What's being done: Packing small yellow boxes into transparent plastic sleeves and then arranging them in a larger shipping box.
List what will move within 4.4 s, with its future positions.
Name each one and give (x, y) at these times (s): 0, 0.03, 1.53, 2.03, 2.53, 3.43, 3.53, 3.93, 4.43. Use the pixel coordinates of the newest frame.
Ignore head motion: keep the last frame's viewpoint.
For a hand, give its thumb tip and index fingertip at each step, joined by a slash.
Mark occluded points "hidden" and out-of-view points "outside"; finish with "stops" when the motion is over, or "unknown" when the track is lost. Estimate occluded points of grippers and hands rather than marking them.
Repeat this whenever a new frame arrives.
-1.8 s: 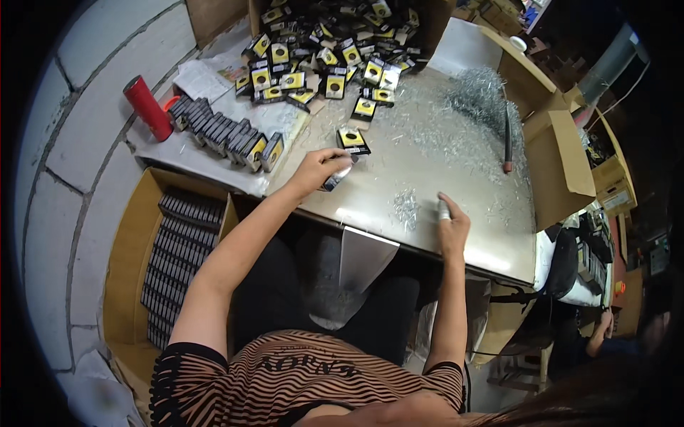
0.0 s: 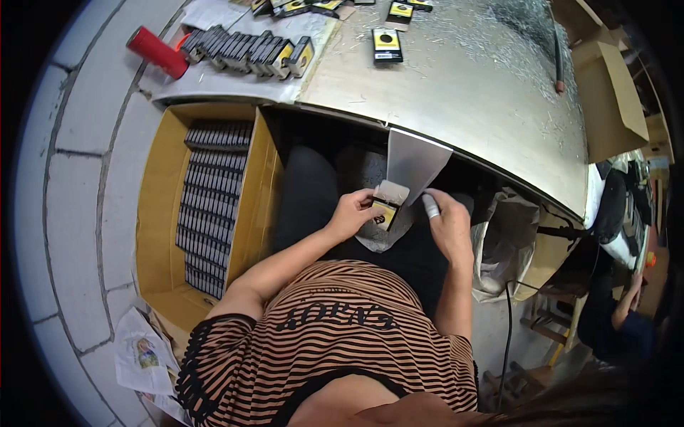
small yellow and black box: (386, 208) (388, 207) (349, 117) (324, 91) (300, 70) stops
small yellow and black box: (387, 45) (387, 45) (387, 45) (401, 47) (358, 209) (379, 215) (381, 222) (381, 202) (379, 204)
left hand: (382, 213)/(385, 195) (383, 213)/(385, 193) (353, 103)/(351, 83) (390, 60)/(403, 44) (366, 210)/(368, 200) (386, 223)/(393, 210) (381, 226)/(388, 213) (379, 211)/(385, 196) (381, 211)/(379, 182)
right hand: (428, 200)/(430, 189) (427, 202)/(426, 189) (415, 126)/(411, 112) (452, 73)/(454, 54) (464, 106)/(475, 91) (401, 225)/(390, 205) (404, 219)/(394, 197) (439, 191)/(434, 180) (398, 179)/(382, 162)

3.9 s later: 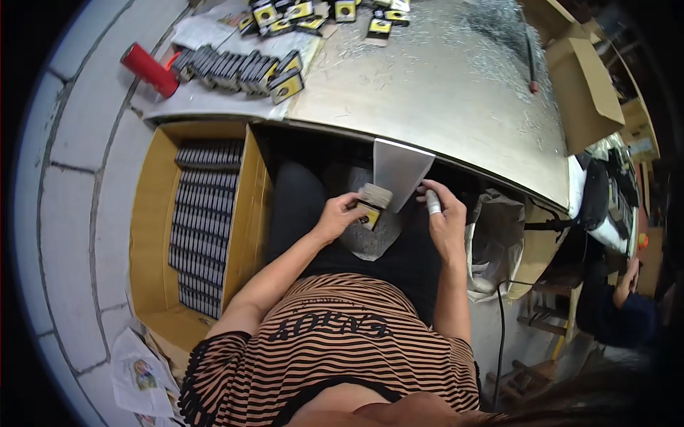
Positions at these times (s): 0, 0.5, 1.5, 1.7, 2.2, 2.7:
small yellow and black box: (369, 210) (368, 210) (370, 184) (348, 151) (302, 87) (302, 87)
small bunch of metal pins: hidden hidden hidden hidden (415, 73) (408, 105)
left hand: (368, 218)/(373, 204) (371, 216)/(366, 188) (373, 168)/(372, 147) (322, 95)/(319, 76) (317, 25)/outside (351, 56)/(342, 43)
right hand: (424, 193)/(418, 183) (384, 182)/(368, 169) (387, 161)/(380, 155) (366, 108)/(364, 84) (423, 75)/(418, 69) (417, 106)/(414, 88)

